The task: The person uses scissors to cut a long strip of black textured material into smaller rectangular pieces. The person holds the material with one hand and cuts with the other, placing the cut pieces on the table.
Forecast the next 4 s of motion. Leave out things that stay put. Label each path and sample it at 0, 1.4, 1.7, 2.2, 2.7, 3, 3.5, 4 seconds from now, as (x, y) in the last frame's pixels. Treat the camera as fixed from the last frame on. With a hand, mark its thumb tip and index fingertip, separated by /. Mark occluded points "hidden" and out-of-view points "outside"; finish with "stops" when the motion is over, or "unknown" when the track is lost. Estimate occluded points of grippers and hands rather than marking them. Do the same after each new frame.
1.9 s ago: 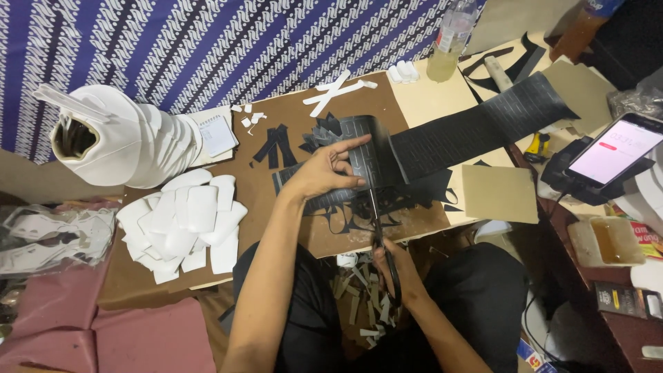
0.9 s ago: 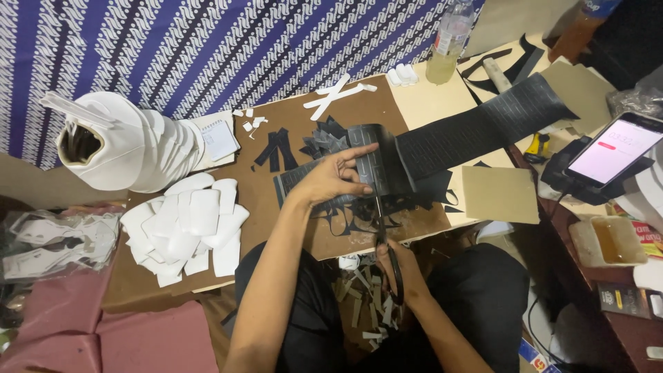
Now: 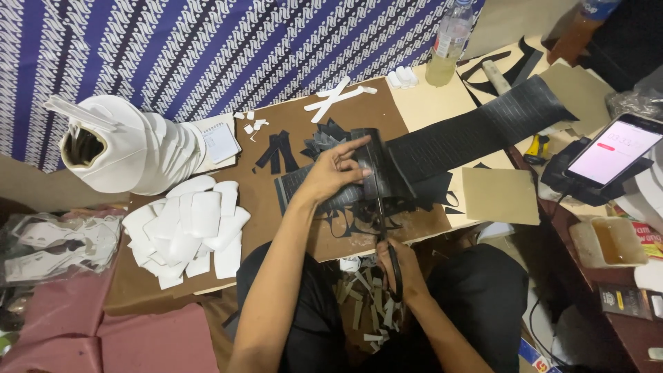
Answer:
large black scissors: (383, 229) (386, 223) (386, 221) (387, 220) (388, 216) stops
short black textured sheet: (381, 166) (384, 172) (388, 177) stops
right hand: (383, 242)/(381, 265) (381, 237)/(381, 263) (378, 235)/(378, 257) (378, 230)/(380, 255) (375, 230)/(384, 256) (379, 215)/(375, 248) (382, 212)/(382, 247) (381, 213)/(383, 243)

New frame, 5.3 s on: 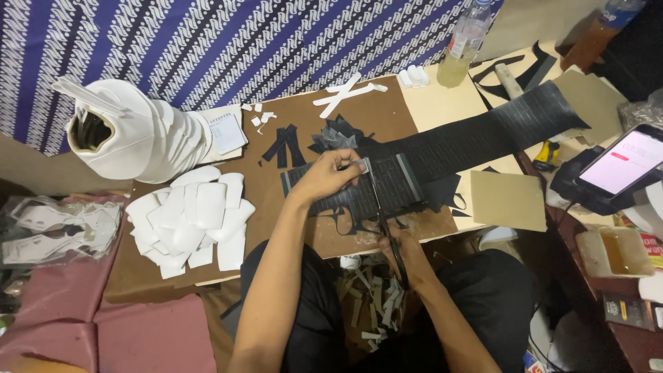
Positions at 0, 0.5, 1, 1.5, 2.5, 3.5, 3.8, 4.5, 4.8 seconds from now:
large black scissors: (382, 220) (384, 219) (384, 219) (384, 219) (449, 187) (452, 189) (417, 204) (436, 195) (449, 196)
narrow black strip: (360, 169) (362, 168) (362, 168) (363, 168) (387, 177) (384, 182) (348, 157) (371, 179) (383, 181)
left hand: (362, 172)/(364, 175) (363, 171)/(364, 174) (363, 171)/(364, 174) (364, 171)/(363, 175) (368, 164)/(361, 154) (407, 188)/(404, 178) (370, 154)/(365, 149) (403, 196)/(388, 177) (388, 192)/(384, 190)
right hand: (376, 233)/(375, 249) (376, 233)/(379, 251) (384, 234)/(381, 252) (382, 240)/(383, 250) (404, 197)/(409, 201) (416, 193)/(415, 201) (409, 213)/(393, 225) (407, 203)/(405, 205) (410, 202)/(407, 210)

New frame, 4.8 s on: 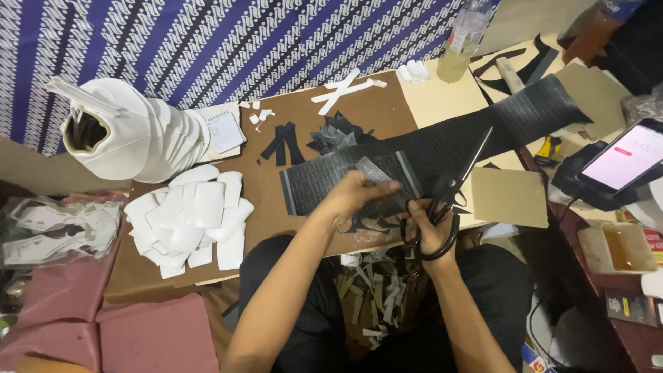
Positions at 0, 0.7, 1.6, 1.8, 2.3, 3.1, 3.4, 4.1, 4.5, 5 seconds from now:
large black scissors: (451, 194) (461, 195) (457, 192) (461, 193) (462, 194) (450, 192) (445, 194) (441, 192) (428, 204) (415, 202)
short black textured sheet: (385, 177) (385, 177) (385, 177) (385, 177) (385, 177) (385, 177) (385, 177) (385, 177) (391, 191) (390, 172)
narrow black strip: (383, 179) (394, 178) (391, 174) (390, 174) (391, 173) (344, 164) (289, 157) (291, 144) stops
left hand: (389, 190)/(385, 188) (381, 172)/(380, 168) (378, 166)/(374, 170) (378, 167)/(375, 171) (379, 165)/(376, 168) (338, 157)/(333, 152) (280, 160)/(281, 164) (351, 186)/(332, 186) (354, 185)/(348, 184) (369, 171)/(354, 168)
right hand: (411, 200)/(408, 209) (419, 201)/(420, 205) (411, 201)/(412, 202) (414, 203)/(419, 199) (412, 203)/(421, 199) (399, 208)/(406, 206) (398, 207)/(405, 207) (414, 195)/(407, 206) (414, 207)/(401, 221) (407, 212)/(400, 236)

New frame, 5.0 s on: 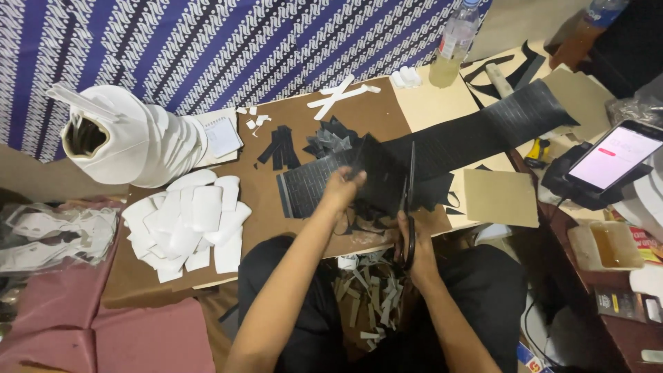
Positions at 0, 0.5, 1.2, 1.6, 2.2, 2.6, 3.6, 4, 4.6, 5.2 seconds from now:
large black scissors: (407, 204) (370, 231) (374, 229) (375, 228) (376, 228) (377, 229) (379, 226) (381, 222) stops
short black textured sheet: (380, 174) (356, 129) (373, 154) (373, 155) (372, 154) (373, 154) (380, 158) (384, 162) (384, 161) (391, 169)
left hand: (362, 174)/(348, 172) (344, 150)/(344, 128) (359, 192)/(360, 153) (359, 194)/(360, 156) (360, 194)/(363, 155) (362, 193)/(365, 155) (364, 188)/(365, 150) (370, 192)/(372, 155) (372, 190)/(372, 146) (376, 190)/(374, 151)
right hand: (399, 214)/(393, 237) (366, 253)/(359, 248) (375, 246)/(365, 255) (378, 247)/(369, 260) (378, 248)/(371, 263) (381, 250)/(373, 267) (379, 246)/(375, 266) (382, 241)/(376, 261) (381, 240)/(380, 264) (381, 239)/(377, 257)

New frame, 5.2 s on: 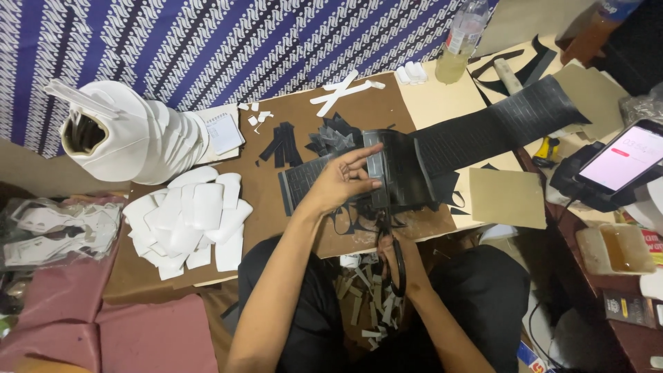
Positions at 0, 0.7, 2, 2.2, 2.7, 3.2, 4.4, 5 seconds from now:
large black scissors: (386, 220) (385, 220) (391, 213) (391, 213) (391, 208) (388, 206) (375, 225) (381, 222)
short black textured sheet: (396, 169) (382, 169) (386, 178) (387, 178) (386, 177) (356, 174) stops
narrow black strip: hidden hidden hidden hidden hidden (352, 155) (327, 194) (336, 190)
left hand: (380, 189)/(379, 149) (375, 168)/(368, 133) (382, 180)/(376, 142) (380, 180)/(374, 143) (379, 179)/(373, 143) (354, 155)/(353, 140) (346, 182)/(348, 183) (354, 174)/(355, 177)
right hand: (385, 239)/(381, 257) (383, 237)/(381, 257) (388, 222)/(383, 248) (383, 227)/(383, 247) (381, 215)/(382, 247) (380, 227)/(381, 243) (371, 248)/(378, 259) (376, 248)/(388, 265)

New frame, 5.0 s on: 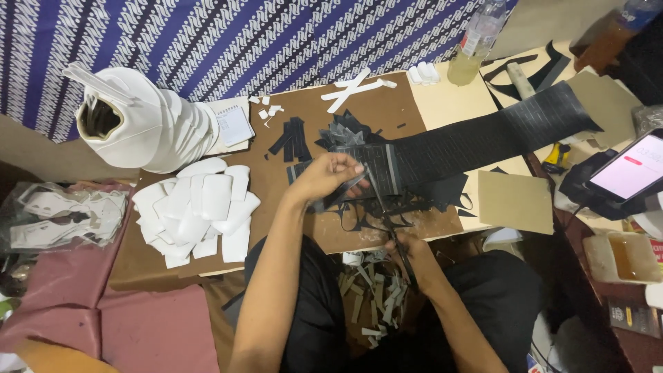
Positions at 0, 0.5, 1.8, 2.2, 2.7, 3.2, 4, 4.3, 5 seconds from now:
large black scissors: (387, 221) (443, 187) (391, 207) (402, 204) (409, 202) (411, 207) (390, 227) stops
short black textured sheet: (372, 170) (372, 170) (372, 170) (372, 170) (372, 170) (376, 173) (388, 110) (394, 122) (396, 136)
narrow black strip: (347, 185) (383, 180) (342, 156) (301, 136) (297, 138) (297, 138) hidden hidden hidden
left hand: (365, 171)/(366, 174) (375, 163)/(373, 152) (368, 157)/(360, 149) (315, 141)/(303, 140) (350, 171)/(323, 166) (358, 180)/(341, 166) (362, 144)/(357, 114) (370, 164)/(366, 124) (378, 180)/(378, 141)
right hand: (382, 246)/(393, 264) (399, 201)/(408, 196) (385, 219)/(382, 230) (393, 219)/(386, 232) (400, 215)/(389, 230) (403, 224)/(394, 238) (380, 244)/(386, 262) (390, 246)/(389, 270) (389, 246)/(383, 261)

